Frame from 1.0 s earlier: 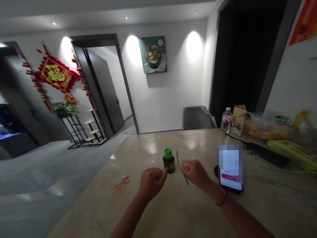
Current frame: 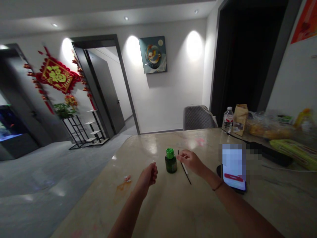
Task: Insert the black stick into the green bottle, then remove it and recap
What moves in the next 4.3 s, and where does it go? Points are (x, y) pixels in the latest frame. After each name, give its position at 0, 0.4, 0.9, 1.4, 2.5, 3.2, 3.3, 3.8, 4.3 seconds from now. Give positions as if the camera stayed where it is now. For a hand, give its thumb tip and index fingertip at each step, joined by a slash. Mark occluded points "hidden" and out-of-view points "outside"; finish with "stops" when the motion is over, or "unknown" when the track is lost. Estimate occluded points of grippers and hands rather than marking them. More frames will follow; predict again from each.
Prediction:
dark green bottle: (171, 165) (171, 165) (171, 166) (165, 172) stops
shiny green cap: (170, 153) (170, 153) (170, 154) (164, 156) (169, 157) stops
left hand: (157, 162)/(155, 171) (156, 166)/(154, 171) (156, 168)/(156, 172) (160, 165)/(171, 171) (161, 167)/(168, 170) stops
right hand: (177, 157)/(181, 162) (165, 158)/(169, 150) (165, 160)/(168, 156) (160, 166)/(163, 162) (167, 159)/(164, 154) (164, 158)/(169, 146) stops

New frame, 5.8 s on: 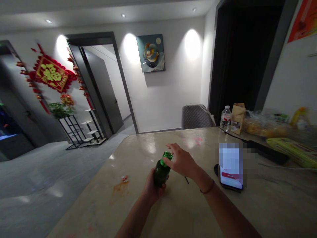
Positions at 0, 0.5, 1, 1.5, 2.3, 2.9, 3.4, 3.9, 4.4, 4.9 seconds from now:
shiny green cap: (167, 158) (168, 157) (166, 157) (174, 148) (192, 157) (194, 159) stops
thin black stick: (187, 180) (187, 180) (187, 180) (187, 180) (187, 180) (187, 180) (187, 180) (187, 180) (187, 180) (180, 165)
left hand: (158, 167)/(166, 172) (158, 167)/(166, 172) (157, 167)/(165, 172) (156, 167)/(166, 171) (155, 167)/(164, 171) (155, 166)/(164, 170) (157, 167)/(166, 169) (155, 165)/(159, 165) (167, 181)/(164, 166) (167, 181)/(164, 167)
right hand: (164, 159)/(165, 147) (165, 159)/(165, 151) (167, 158)/(163, 150) (177, 153)/(175, 143) (195, 162)/(193, 155) (195, 163)/(194, 155) (166, 174)/(162, 157) (164, 173)/(162, 158) (171, 173)/(168, 158) (183, 166)/(183, 166)

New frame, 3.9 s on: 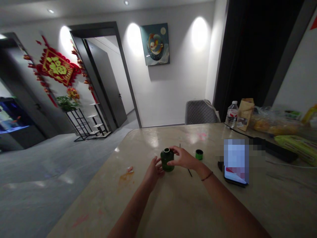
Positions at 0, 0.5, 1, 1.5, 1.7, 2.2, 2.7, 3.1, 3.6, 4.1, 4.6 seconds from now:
thin black stick: (189, 171) (189, 171) (184, 158) (185, 161) (185, 161) (179, 154) (180, 161) (184, 151) (184, 136) (171, 146) (171, 146)
short white stick: hidden hidden (183, 156) (176, 140) (172, 145) hidden hidden hidden hidden hidden hidden
left hand: (159, 158)/(163, 158) (171, 173)/(168, 159) stops
right hand: (168, 165)/(166, 151) (175, 165)/(171, 152) (186, 160)/(186, 160) (176, 143)/(177, 142) (172, 147)/(173, 145) (181, 154)/(180, 155) (184, 161)/(182, 161) (182, 147)/(180, 146) (180, 138)/(182, 136) (170, 151)/(169, 153) (177, 153)/(176, 150)

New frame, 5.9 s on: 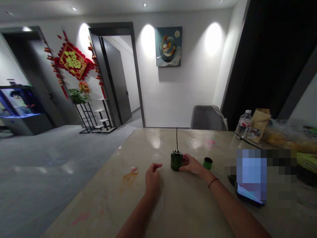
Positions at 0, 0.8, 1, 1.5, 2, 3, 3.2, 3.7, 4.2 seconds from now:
dark green bottle: (177, 161) (170, 150) (171, 150) (171, 151) (172, 151) (174, 152) (174, 152) (173, 149) (172, 149)
thin black stick: (177, 143) (171, 135) (171, 135) (173, 135) (175, 136) (180, 138) (180, 138) (178, 135) (177, 135)
left hand: (158, 174)/(161, 167) (159, 174)/(162, 169) (158, 172)/(162, 169) (159, 171)/(163, 170) (158, 176)/(162, 172) (159, 174)/(163, 173) (159, 172)/(163, 172) (160, 166)/(162, 167) (160, 165)/(163, 170)
right hand: (179, 171)/(179, 158) (168, 159)/(173, 149) (168, 159)/(173, 149) (171, 159)/(173, 147) (171, 160)/(174, 147) (171, 160)/(178, 144) (172, 159)/(177, 147) (171, 157)/(175, 147) (171, 157)/(175, 150)

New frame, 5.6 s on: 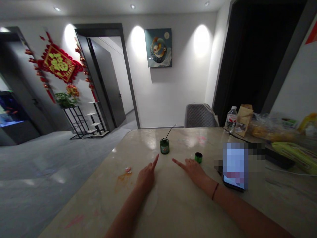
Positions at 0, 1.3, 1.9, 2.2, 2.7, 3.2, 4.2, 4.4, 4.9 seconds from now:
dark green bottle: (164, 147) (164, 147) (164, 147) (164, 147) (164, 147) (164, 147) (167, 166) stops
shiny green cap: (199, 157) (199, 157) (199, 157) (199, 157) (187, 144) (164, 137) (167, 154) stops
thin black stick: (169, 132) (175, 129) (178, 169) (180, 171) stops
short white stick: hidden (165, 134) (179, 176) (182, 178) stops
left hand: (150, 172)/(156, 155) (150, 163)/(151, 174) (150, 163)/(152, 174) (151, 163)/(152, 174) (150, 163)/(152, 174) (151, 164)/(152, 175) (169, 177)/(164, 168) stops
right hand: (188, 165)/(174, 158) (172, 129)/(172, 133) (178, 168)/(181, 168) (183, 158)/(184, 157) (184, 146)/(187, 146) (162, 141)/(164, 138) (168, 163)/(164, 157) (174, 158)/(168, 157) (182, 151)/(180, 159)

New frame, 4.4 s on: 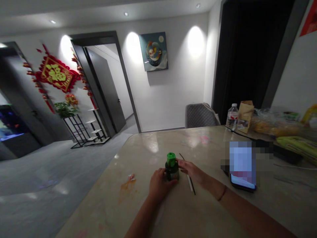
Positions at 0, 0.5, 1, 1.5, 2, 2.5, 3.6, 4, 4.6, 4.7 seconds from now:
dark green bottle: (172, 170) (172, 170) (172, 170) (172, 171) (167, 164) (165, 159) stops
shiny green cap: (171, 158) (170, 159) (171, 159) (170, 159) (166, 153) (164, 148) stops
thin black stick: (190, 175) (190, 175) (190, 175) (190, 175) (190, 175) (190, 175) (180, 157) stops
short white stick: (190, 183) (190, 183) (190, 183) (190, 183) (190, 183) (190, 183) (180, 159) stops
left hand: (175, 181)/(170, 172) (176, 182)/(168, 172) (176, 181)/(168, 172) (175, 181)/(168, 172) (166, 174)/(156, 164) (161, 174)/(157, 165) (162, 169)/(164, 177) (169, 177)/(159, 181) (160, 163)/(161, 188) (163, 164)/(164, 191)
right hand: (178, 162)/(172, 161) (187, 153)/(184, 162) (187, 152)/(184, 154) (173, 165)/(176, 148) (167, 167)/(170, 156) (178, 166)/(178, 158) (182, 157)/(180, 159) (187, 170)/(194, 171) (189, 153)/(193, 174) (189, 154)/(193, 175)

